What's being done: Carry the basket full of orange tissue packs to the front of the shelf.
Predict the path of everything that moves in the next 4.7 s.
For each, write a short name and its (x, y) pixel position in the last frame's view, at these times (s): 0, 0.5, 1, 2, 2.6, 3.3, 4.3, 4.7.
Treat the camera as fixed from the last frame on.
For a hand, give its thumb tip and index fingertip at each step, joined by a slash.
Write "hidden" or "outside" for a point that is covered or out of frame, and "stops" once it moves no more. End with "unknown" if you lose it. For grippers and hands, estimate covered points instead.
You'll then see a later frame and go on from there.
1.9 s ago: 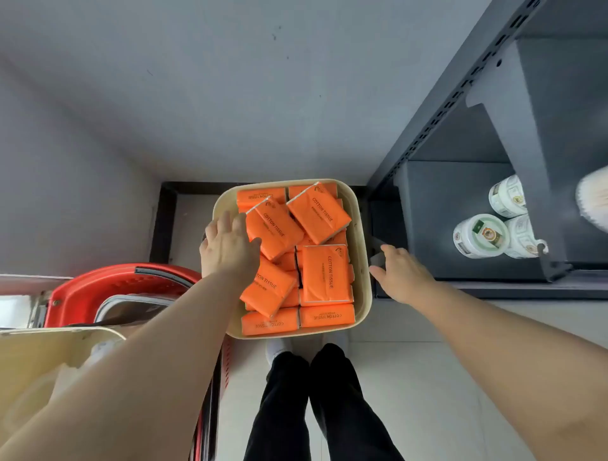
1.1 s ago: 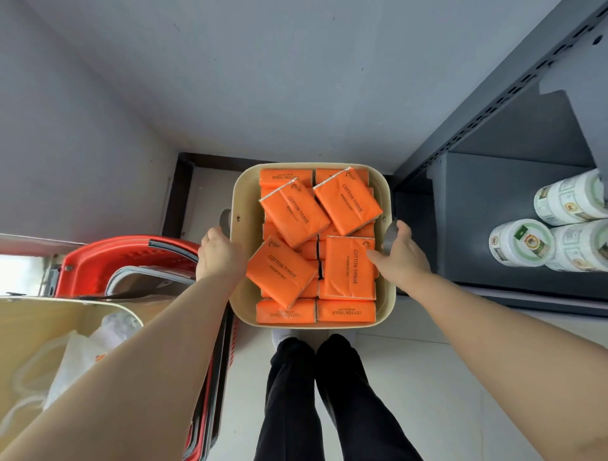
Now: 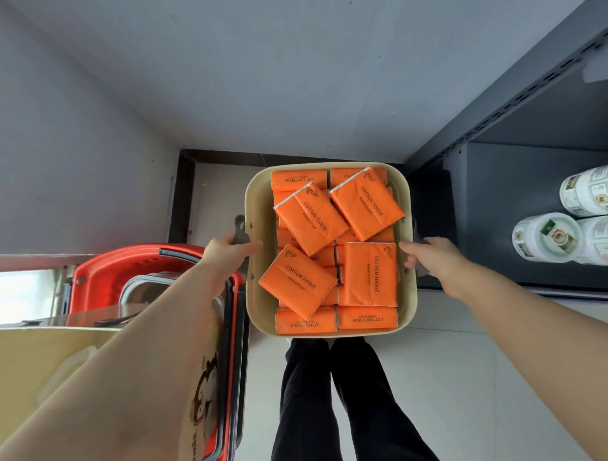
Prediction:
beige plastic basket: (331, 249) (342, 256) (387, 334) outside outside outside outside outside
left hand: (264, 243)/(255, 245) (270, 241)/(257, 247) (302, 292)/(287, 290) outside outside outside outside outside
right hand: (397, 243)/(420, 240) (402, 258)/(427, 229) (468, 354)/(485, 315) outside outside outside unknown

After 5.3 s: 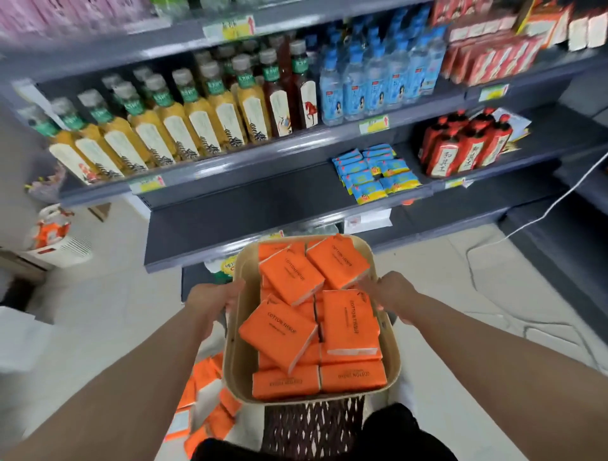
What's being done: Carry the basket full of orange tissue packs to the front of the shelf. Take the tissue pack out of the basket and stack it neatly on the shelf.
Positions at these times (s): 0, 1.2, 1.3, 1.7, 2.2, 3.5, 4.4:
beige plastic basket: (312, 319) (336, 262) (341, 267) (342, 282) stops
orange tissue pack: (291, 276) (291, 276) (291, 276) (291, 276) (291, 276) (326, 276) (326, 285)
left hand: (246, 285)/(233, 295) (296, 254)/(292, 256) (303, 259)/(300, 261) (311, 277)/(308, 279) (312, 284)/(310, 286) (322, 267)/(325, 268) (324, 265)/(324, 263)
right hand: (354, 276)/(375, 297) (368, 243)/(375, 252) (368, 248)/(374, 259) (362, 261)/(369, 268) (359, 273)/(365, 269) (355, 265)/(358, 254) (351, 268)/(355, 252)

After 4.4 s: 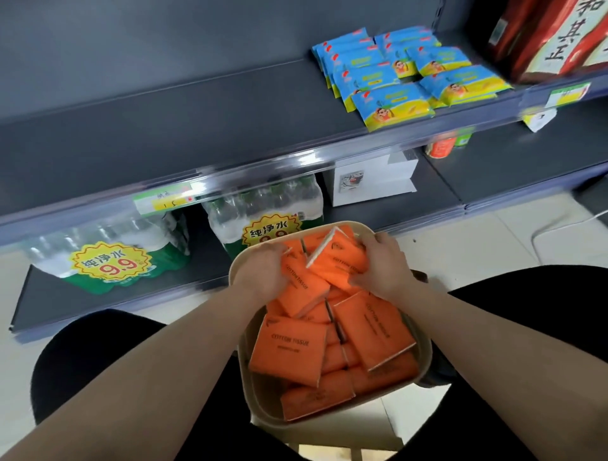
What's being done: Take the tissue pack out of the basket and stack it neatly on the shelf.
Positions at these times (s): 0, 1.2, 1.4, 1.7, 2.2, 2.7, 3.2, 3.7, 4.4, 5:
orange tissue pack: (302, 288) (293, 284) (297, 262) (298, 261) (294, 242) (259, 148) (245, 85) (269, 57) (265, 41) (263, 26)
orange tissue pack: (338, 259) (341, 270) (353, 256) (347, 258) (353, 246) (358, 136) (312, 84) (297, 77) (278, 68) (264, 54)
left hand: (288, 267)/(290, 262) (283, 279)/(249, 257) (286, 267)/(251, 243) (307, 265)/(263, 258) (276, 259)/(279, 228) (247, 154)/(226, 130) (226, 69)/(226, 49) (254, 46)/(251, 18) (236, 23)/outside (216, 45)/(214, 21)
right hand: (350, 275)/(357, 239) (347, 258)/(324, 242) (354, 255)/(360, 232) (361, 261)/(356, 228) (369, 257)/(361, 225) (377, 141)/(375, 101) (330, 74)/(318, 46) (309, 69)/(300, 39) (293, 54)/(280, 31) (285, 53)/(260, 9)

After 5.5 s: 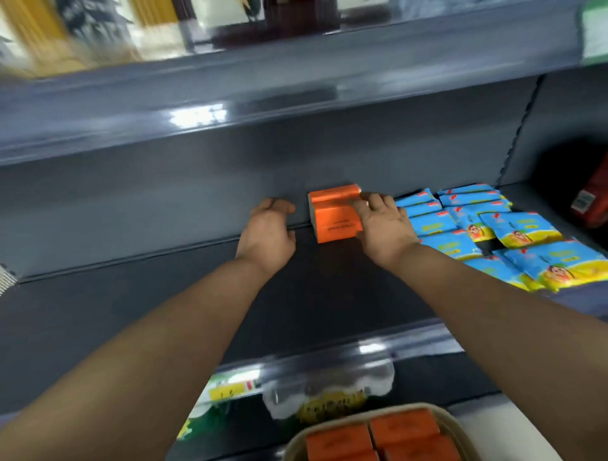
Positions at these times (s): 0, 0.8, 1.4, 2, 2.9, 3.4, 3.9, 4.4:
orange tissue pack: (338, 221) (335, 205) stops
orange tissue pack: outside outside outside outside outside outside outside (343, 345)
orange tissue pack: hidden outside outside outside outside outside outside (453, 355)
left hand: (286, 228)/(290, 205) outside outside outside outside outside outside (321, 353)/(300, 309)
right hand: (363, 230)/(351, 194) outside outside outside outside outside outside (487, 372)/(474, 326)

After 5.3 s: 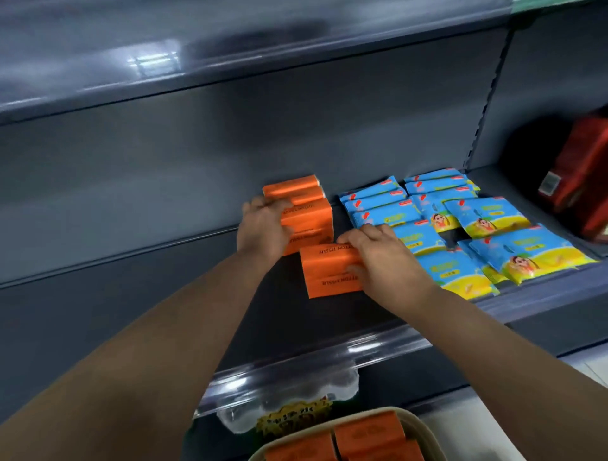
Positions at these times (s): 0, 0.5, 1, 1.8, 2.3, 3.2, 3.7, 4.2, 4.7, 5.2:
orange tissue pack: (305, 224) (295, 211) (293, 205) (301, 207) stops
orange tissue pack: (333, 269) (306, 243) (302, 235) (308, 226) stops
orange tissue pack: outside outside outside outside outside outside outside outside outside (293, 386)
orange tissue pack: outside outside outside outside outside outside outside outside outside (423, 399)
left hand: (290, 224)/(287, 196) (267, 221)/(249, 207) (281, 241)/(283, 219) (282, 352)/(290, 322) outside outside outside outside outside (268, 406)/(251, 341)
right hand: (350, 262)/(336, 231) (327, 234)/(311, 206) (323, 228)/(302, 186) (355, 335)/(334, 299) outside outside outside outside outside (465, 413)/(425, 343)

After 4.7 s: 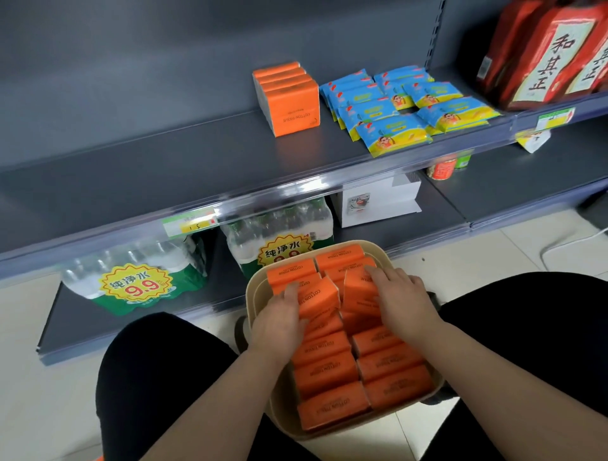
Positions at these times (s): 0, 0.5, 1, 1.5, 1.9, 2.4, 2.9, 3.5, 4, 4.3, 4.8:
orange tissue pack: (314, 299) (286, 158) (301, 126) (297, 102) stops
orange tissue pack: (364, 291) (366, 169) (346, 132) (311, 133) (298, 131) (299, 128) stops
orange tissue pack: (314, 318) (314, 318) (314, 318) (314, 318) (314, 318) (314, 318) (314, 318) (314, 320) (319, 328) (320, 331) (308, 241)
orange tissue pack: (363, 304) (363, 304) (363, 304) (363, 304) (363, 304) (363, 304) (363, 304) (362, 317) (369, 288) (371, 290) (382, 243)
left hand: (308, 313)/(299, 276) (271, 166)/(259, 128) (290, 124)/(290, 99) (287, 106)/(271, 79) (266, 120)/(264, 107) (254, 129)/(255, 112) (294, 286)/(299, 271) (298, 313)/(302, 300) (305, 325)/(308, 323) (309, 330)/(307, 322) (291, 247)/(295, 224)
right hand: (384, 293)/(365, 259) (389, 167)/(369, 131) (365, 124)/(342, 92) (328, 119)/(304, 95) (307, 122)/(289, 91) (316, 126)/(296, 87) (364, 286)/(346, 271) (364, 307)/(358, 299) (376, 287)/(372, 263) (383, 288)/(371, 264) (399, 242)/(385, 213)

